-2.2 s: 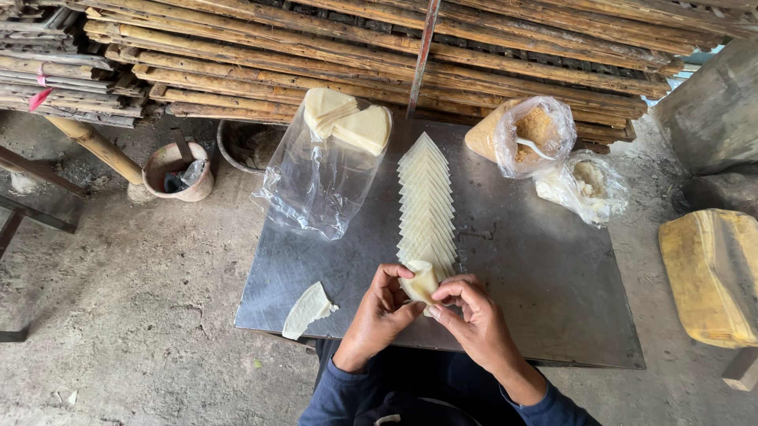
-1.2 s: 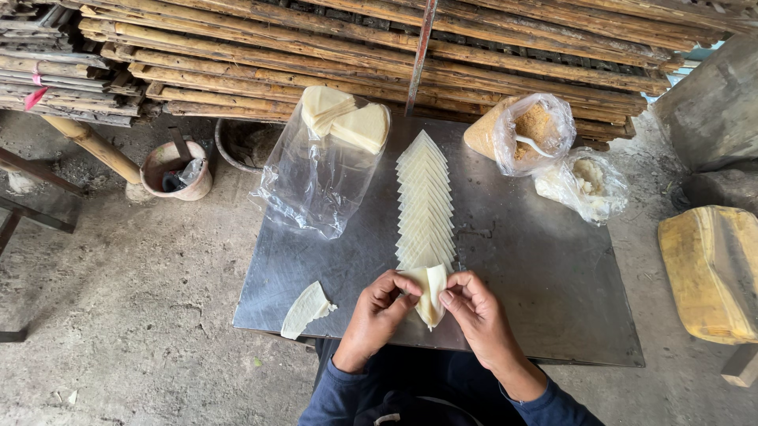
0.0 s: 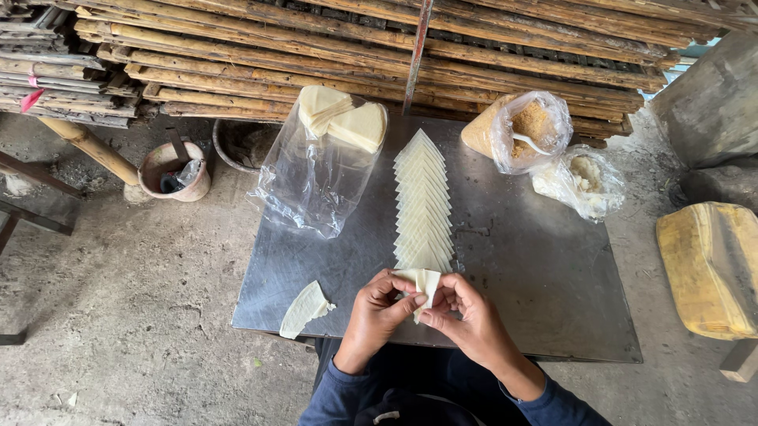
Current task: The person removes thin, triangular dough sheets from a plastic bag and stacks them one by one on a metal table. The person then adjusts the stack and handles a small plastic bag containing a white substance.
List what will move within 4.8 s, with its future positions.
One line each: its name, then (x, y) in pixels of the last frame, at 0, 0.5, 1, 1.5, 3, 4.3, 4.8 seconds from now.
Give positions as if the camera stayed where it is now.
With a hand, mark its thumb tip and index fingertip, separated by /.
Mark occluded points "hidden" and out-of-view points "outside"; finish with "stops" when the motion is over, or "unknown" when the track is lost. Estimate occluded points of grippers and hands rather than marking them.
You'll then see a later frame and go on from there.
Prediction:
small stack of dough sheets: (418, 288) (394, 289) (361, 337) (364, 335) (378, 341) (399, 322) (404, 326)
thin triangular dough sheet: (430, 285) (466, 250) (424, 275) (425, 280) (416, 291) hidden hidden
thin triangular dough sheet: hidden hidden hidden hidden (445, 248) (416, 295) (416, 295)
left hand: (421, 299)/(418, 294) (374, 292)/(373, 290) (346, 339)/(345, 333) (348, 339)/(346, 334) (368, 343)/(362, 331) (383, 335)/(382, 315) (409, 339)/(396, 310)
right hand: (424, 313)/(427, 291) (490, 236)/(485, 232) (436, 269)/(435, 258) (427, 313)/(419, 294) (438, 267)/(436, 257) (434, 325)/(434, 308) (415, 352)/(418, 327)

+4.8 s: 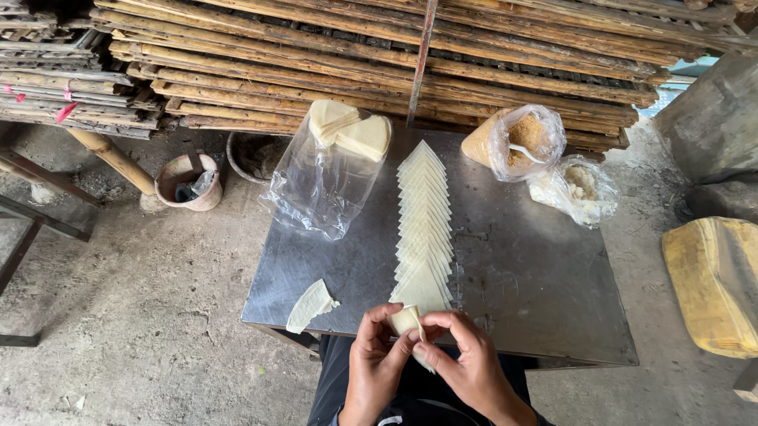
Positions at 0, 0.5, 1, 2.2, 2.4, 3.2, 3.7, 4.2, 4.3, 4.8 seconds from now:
small stack of dough sheets: (409, 323) (399, 336) (370, 348) (383, 340) (404, 329) (412, 345) (407, 353) (372, 357) (372, 355) (372, 349)
thin triangular dough sheet: hidden (459, 271) (414, 290) (413, 297) (413, 297) (413, 297) (413, 297) (413, 297) (413, 297) hidden
thin triangular dough sheet: hidden hidden hidden hidden hidden (427, 331) (438, 329) (458, 258) (443, 282) (421, 305)
left hand: (414, 335)/(401, 308) (385, 342)/(370, 317) (368, 348)/(353, 325) (372, 345)/(364, 322) (387, 338)/(390, 318) (405, 347)/(396, 324) (401, 348)/(387, 326) (368, 354)/(354, 335) stops
right hand: (420, 347)/(423, 323) (477, 258)/(476, 250) (427, 308)/(420, 291) (421, 319)/(418, 306) (409, 357)/(412, 329) (434, 334)/(426, 333) (446, 321)/(440, 320) (452, 274)/(453, 268) (425, 296)/(424, 286) (418, 329)/(412, 313)

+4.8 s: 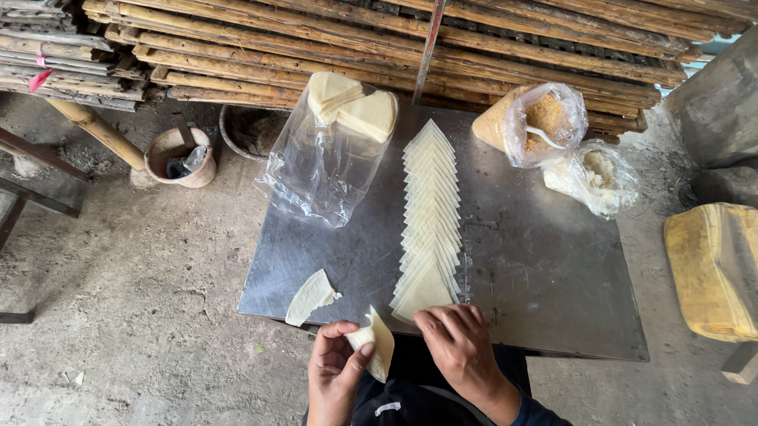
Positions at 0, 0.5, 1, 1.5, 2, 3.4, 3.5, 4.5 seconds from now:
small stack of dough sheets: (374, 344) (375, 345) (379, 351) (370, 353) (337, 305) (373, 141) (383, 142) (424, 123)
thin triangular dough sheet: (425, 296) (425, 299) (427, 300) (437, 315) stops
clear plastic bag of dough sheets: (330, 147) (330, 147) (330, 147) (330, 147) (338, 150) (368, 139) (366, 138) (371, 149)
left hand: (369, 348)/(356, 328) (368, 348)/(355, 329) (372, 350)/(358, 331) (348, 335)/(344, 318) (320, 255)/(320, 236) (351, 122)/(338, 111) (352, 130)/(348, 118) (327, 164)/(312, 159)
right hand: (423, 325)/(418, 309) (418, 334)/(414, 319) (413, 340)/(414, 323) (413, 309)/(411, 291) (333, 197)/(332, 184) (384, 215)/(368, 205) (381, 216)/(369, 205) (355, 225)/(346, 216)

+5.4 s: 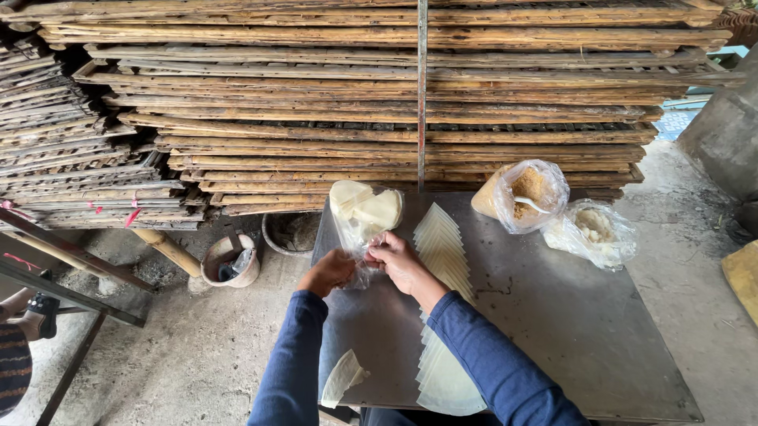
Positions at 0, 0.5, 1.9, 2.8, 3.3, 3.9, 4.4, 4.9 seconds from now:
clear plastic bag of dough sheets: (362, 225) (364, 225) (343, 226) stops
small plastic bag of white paste: (590, 233) (590, 233) (563, 233) (562, 233) (559, 229) (560, 229) (552, 232) (552, 230)
left hand: (360, 262)/(361, 267) (338, 252)/(338, 252) (415, 360)/(401, 331) (427, 357)/(415, 338) (550, 243)/(554, 258) (537, 245)/(553, 254) (526, 246)/(547, 247) (536, 241)/(554, 245)
right hand: (371, 249)/(372, 245) (377, 262)/(381, 264) (619, 226)/(592, 214) (614, 262)/(598, 246) (599, 272)/(586, 255) (575, 267)/(571, 259) (591, 260)/(584, 238) (581, 267)/(564, 241)

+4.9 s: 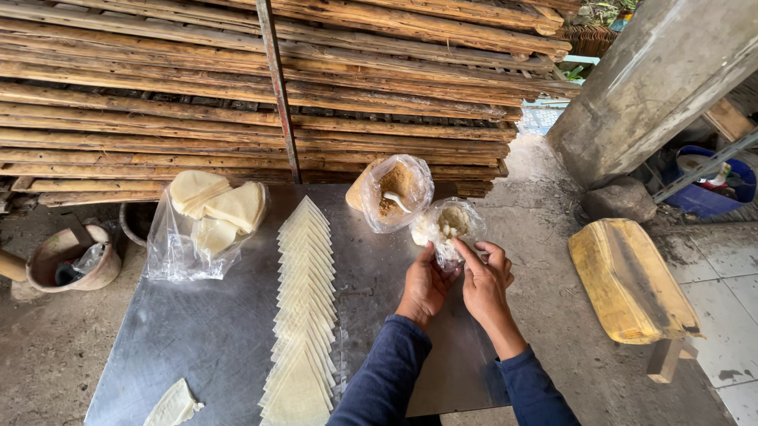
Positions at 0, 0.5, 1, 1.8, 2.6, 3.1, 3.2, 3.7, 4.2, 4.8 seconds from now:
small plastic bag of white paste: (448, 230) (450, 229) (450, 229) (451, 231) (472, 229) stops
left hand: (430, 242)/(446, 246) (433, 242)/(444, 244) (438, 245)/(451, 247) (434, 244)/(451, 247) (406, 336)/(417, 314) (290, 360)/(286, 326) stops
right hand: (468, 269)/(454, 243) (479, 258)/(461, 245) (473, 261)/(447, 247) (494, 258)/(472, 254) (463, 301)/(456, 274) (324, 375)/(311, 343) (325, 375)/(314, 342) (339, 369)/(314, 342) (346, 365)/(309, 355) (345, 343)/(307, 330)

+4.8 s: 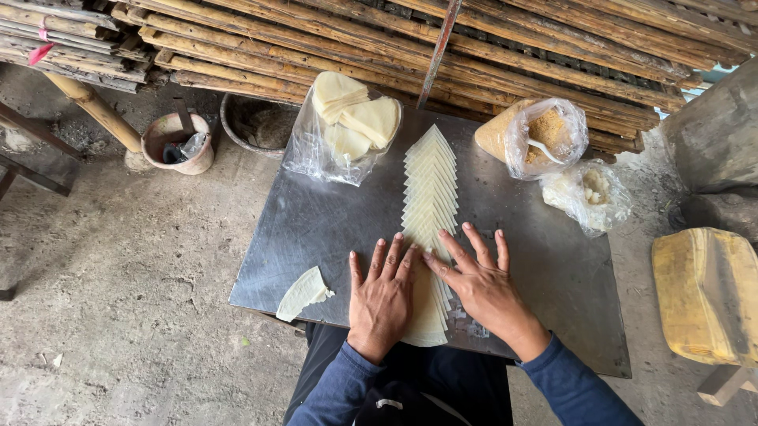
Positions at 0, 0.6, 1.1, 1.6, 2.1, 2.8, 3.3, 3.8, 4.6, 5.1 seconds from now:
left hand: (407, 277)/(409, 244) (406, 276)/(408, 243) (404, 279)/(410, 243) (405, 278)/(409, 245) (405, 278)/(411, 243) (408, 279)/(412, 244) (411, 241)/(418, 212) stops
right hand: (462, 276)/(427, 256) (447, 263)/(428, 244) (461, 263)/(427, 233) (477, 248)/(434, 233) (470, 257)/(427, 249) (474, 229)/(427, 217) (470, 229)/(428, 215) (446, 216)/(424, 204) (442, 242)/(429, 215) (457, 253)/(439, 227)

